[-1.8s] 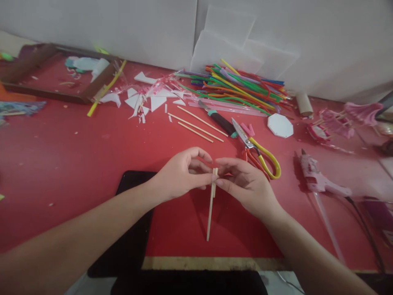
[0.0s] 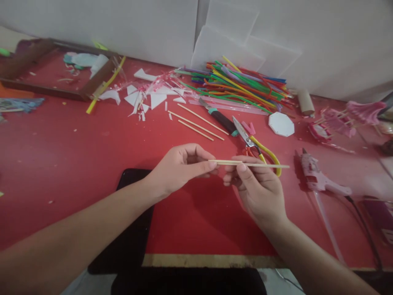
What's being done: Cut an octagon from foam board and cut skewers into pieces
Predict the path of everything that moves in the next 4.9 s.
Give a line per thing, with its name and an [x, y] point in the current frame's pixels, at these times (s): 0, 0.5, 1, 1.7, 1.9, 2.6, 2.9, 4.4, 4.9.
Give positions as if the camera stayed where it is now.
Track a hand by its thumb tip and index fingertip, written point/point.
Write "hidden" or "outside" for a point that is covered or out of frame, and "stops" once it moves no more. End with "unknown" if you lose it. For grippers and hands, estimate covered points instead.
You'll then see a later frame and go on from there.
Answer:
long wooden skewer: [249, 165] [243, 173] [227, 166] [226, 167] [225, 160] [225, 161] [225, 162] [223, 167] [225, 166]
left hand: [219, 163]/[210, 162] [223, 180]/[223, 167] [213, 174]/[219, 168] [212, 177]/[216, 176] [212, 173]/[216, 174] [211, 171]/[217, 172] [209, 171]/[215, 172] [211, 174]/[212, 170] [214, 175]/[220, 159]
right hand: [238, 164]/[233, 160] [229, 175]/[222, 177] [222, 173]/[217, 173] [220, 176]/[221, 173] [224, 174]/[221, 171] [224, 172]/[221, 170] [224, 173]/[221, 170] [223, 173]/[219, 172] [221, 172]/[215, 174]

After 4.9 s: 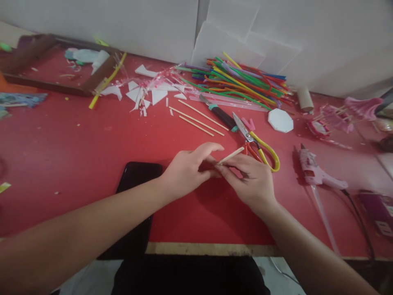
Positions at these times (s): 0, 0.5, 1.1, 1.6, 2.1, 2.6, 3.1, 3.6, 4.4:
long wooden skewer: [224, 160] [222, 164] [223, 162] [223, 160] [209, 151] [204, 165] [208, 172] [209, 172] [213, 167]
short wooden skewer piece: hidden hidden hidden hidden [209, 172] [201, 185] [204, 191] [205, 194] [208, 189]
scissors with yellow and red handles: [250, 138] [250, 138] [250, 138] [250, 139] [251, 155] [257, 191] [256, 195] [257, 194] [259, 191]
left hand: [214, 169]/[220, 153] [212, 168]/[218, 158] [213, 169]/[217, 166] [217, 170]/[214, 171] [216, 178]/[207, 172] [208, 193]/[202, 186] [210, 201]/[207, 192] [209, 204]/[209, 192] [214, 197]/[211, 178]
right hand: [221, 165]/[215, 167] [220, 168]/[216, 169] [233, 163]/[232, 157] [258, 159]/[259, 157] [266, 173]/[266, 171] [275, 220]/[280, 212] [267, 213]/[277, 210] [276, 220]/[283, 208] [274, 216]/[281, 206]

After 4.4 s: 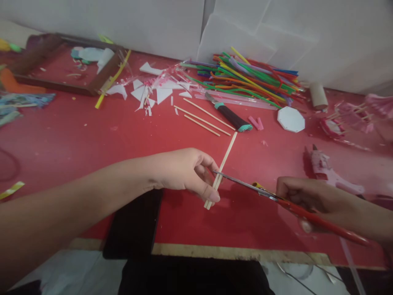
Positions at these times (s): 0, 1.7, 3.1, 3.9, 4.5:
long wooden skewer: [220, 170] [220, 170] [228, 126] [235, 152] [235, 153]
short wooden skewer piece: [214, 192] [214, 190] [207, 156] hidden hidden
scissors with yellow and red handles: [268, 194] hidden [249, 160] [240, 166] [239, 170]
left hand: [221, 201]/[218, 181] [220, 199]/[217, 182] [215, 140]/[210, 139] [212, 159]/[217, 162] [215, 160]/[215, 165]

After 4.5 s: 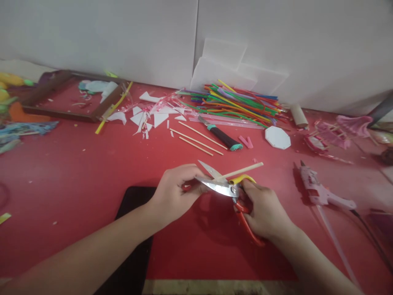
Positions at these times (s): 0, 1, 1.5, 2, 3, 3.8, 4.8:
long wooden skewer: [227, 175] [218, 164] [217, 164] [216, 164] [223, 174] [215, 162] [226, 177]
scissors with yellow and red handles: [234, 190] [224, 181] [223, 180] [223, 181] [231, 181] [227, 171] [232, 186]
pink hot glue gun: [316, 190] [313, 185] [323, 171] [307, 175] [314, 183] stops
left hand: [209, 182]/[209, 188] [215, 186]/[213, 167] [214, 184]/[211, 169] [215, 183]/[211, 170] [218, 190]/[216, 172] [201, 177]/[202, 171] [207, 183]/[209, 186]
right hand: [239, 201]/[246, 202] [317, 187]/[308, 174] [308, 184]/[306, 185] [318, 189]/[306, 175] [241, 193]/[237, 178] [235, 182]/[240, 178] [226, 193]/[235, 181]

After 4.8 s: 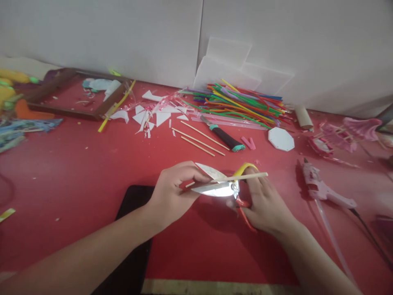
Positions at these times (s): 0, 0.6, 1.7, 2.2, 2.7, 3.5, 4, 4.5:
long wooden skewer: [228, 179] [227, 173] [226, 170] [228, 171] [227, 172] [227, 174] stops
right hand: [228, 195]/[237, 183] [228, 196]/[242, 191] [233, 196]/[240, 192] [232, 195]/[243, 191] [234, 196]/[242, 192] [236, 195]/[242, 192] [232, 196]/[241, 191] [239, 199]/[247, 197]

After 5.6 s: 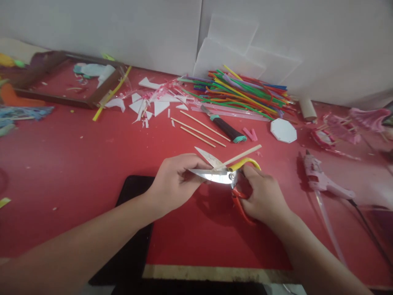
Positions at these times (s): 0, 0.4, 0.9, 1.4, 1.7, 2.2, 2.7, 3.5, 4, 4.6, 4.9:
long wooden skewer: [226, 163] [226, 164] [229, 165] [226, 162] [220, 158] [212, 145] [202, 134] [220, 171] [221, 173] [222, 179] [223, 181]
scissors with yellow and red handles: [232, 176] [231, 175] [232, 176] [232, 177] [228, 172] [235, 169] [235, 168] [226, 165] stops
left hand: [204, 172]/[212, 177] [204, 172]/[213, 176] [203, 173]/[215, 178] [205, 172]/[214, 176] [206, 169]/[207, 184] [203, 158]/[202, 173] [194, 149]/[198, 154] [209, 179]/[213, 177] [208, 179]/[211, 178] [210, 183]/[215, 182] [211, 183]/[217, 182]
right hand: [237, 187]/[245, 185] [234, 186]/[241, 181] [237, 185]/[245, 184] [236, 187]/[242, 185] [225, 184]/[235, 176] [225, 184]/[236, 171] [243, 180]/[243, 170] [231, 180]/[221, 174] [230, 178]/[220, 178] [230, 185]/[223, 190] [230, 185]/[224, 193]

